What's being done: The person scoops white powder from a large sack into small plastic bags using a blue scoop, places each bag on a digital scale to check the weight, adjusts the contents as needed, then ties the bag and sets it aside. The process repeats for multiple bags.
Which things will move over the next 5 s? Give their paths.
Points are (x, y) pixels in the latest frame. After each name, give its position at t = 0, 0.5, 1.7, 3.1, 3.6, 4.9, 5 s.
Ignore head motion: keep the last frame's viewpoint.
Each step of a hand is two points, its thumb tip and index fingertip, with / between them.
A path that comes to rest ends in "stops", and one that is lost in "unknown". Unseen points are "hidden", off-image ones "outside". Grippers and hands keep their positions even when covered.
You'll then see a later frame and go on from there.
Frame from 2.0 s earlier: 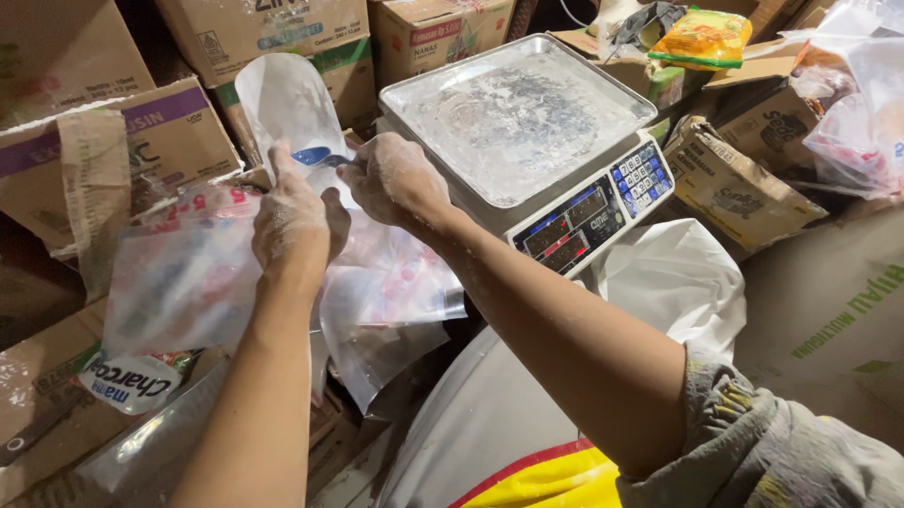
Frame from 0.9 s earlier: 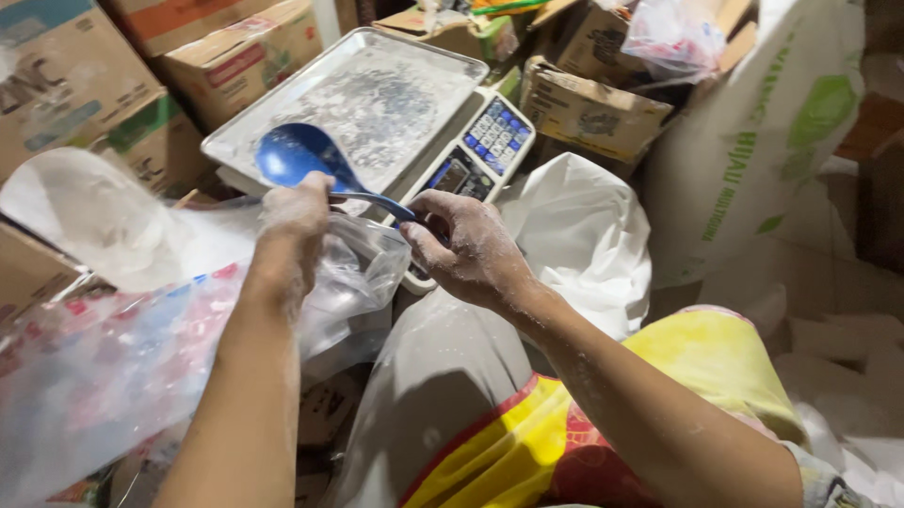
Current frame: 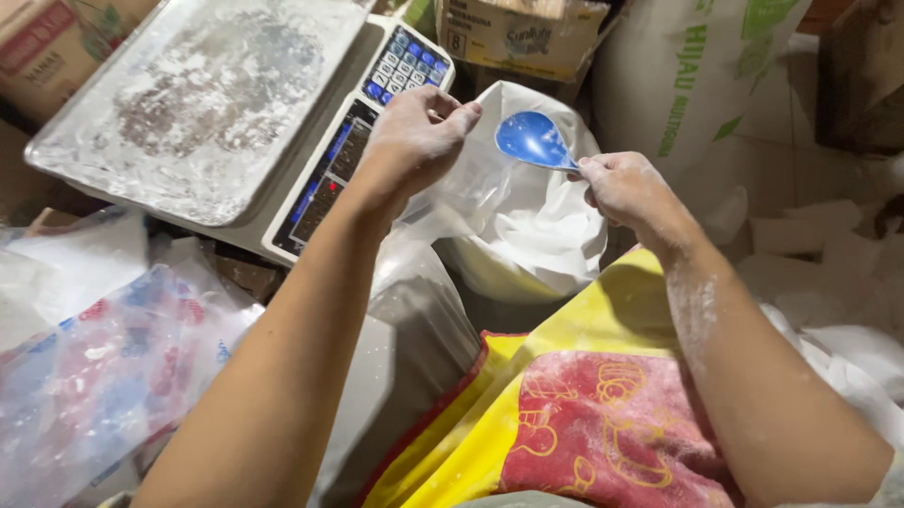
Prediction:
blue plastic scoop: (538, 143) (543, 177) (582, 184) hidden hidden outside outside
small clear plastic bag: (455, 195) (472, 254) (493, 290) (496, 253) (489, 163) (472, 183) (464, 192)
white woven sack: (530, 212) (530, 212) (537, 187) (577, 148) (616, 121) (647, 114) (631, 128)
left hand: (476, 109)/(458, 118) (494, 168)/(448, 181) (465, 204)/(456, 216) (463, 171)/(437, 125) (535, 94)/(484, 7) outside outside
right hand: (581, 159)/(568, 182) (576, 184)/(575, 200) (591, 229)/(612, 232) (718, 31)/(738, 50) (731, 3)/(747, 21) (784, 16)/(837, 21) (743, 50)/(775, 64)

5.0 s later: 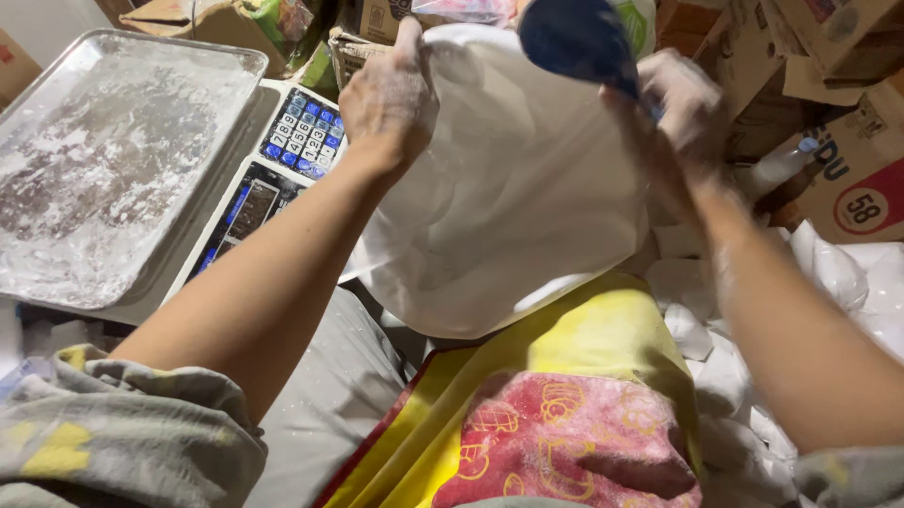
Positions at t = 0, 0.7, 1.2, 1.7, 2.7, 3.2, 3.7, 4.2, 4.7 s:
blue plastic scoop: (582, 42) (481, 207) (524, 130) (521, 153) (527, 145) (515, 126) (490, 99) (477, 109) (483, 103)
small clear plastic bag: (373, 247) (391, 236) (379, 257) (368, 264) (386, 225) (413, 227) (456, 272) (510, 335) (479, 331)
white woven sack: (508, 176) (499, 193) (497, 178) (488, 184) (486, 188) (508, 181) (503, 176) (497, 176) (479, 180)
left hand: (425, 49)/(416, 42) (419, 66)/(406, 64) (411, 75)/(401, 66) (373, 89)/(363, 90) (335, 80)/(334, 92) (352, 142)/(321, 113) (424, 217)/(417, 201) (478, 282)/(494, 313) (400, 272)/(399, 274)
right hand: (599, 92)/(631, 100) (509, 221)/(510, 222) (523, 157)/(527, 122) (523, 181)/(528, 140) (526, 171)/(545, 138) (521, 163)/(538, 127) (505, 146)/(535, 89) (495, 148)/(528, 101) (505, 142)/(510, 114)

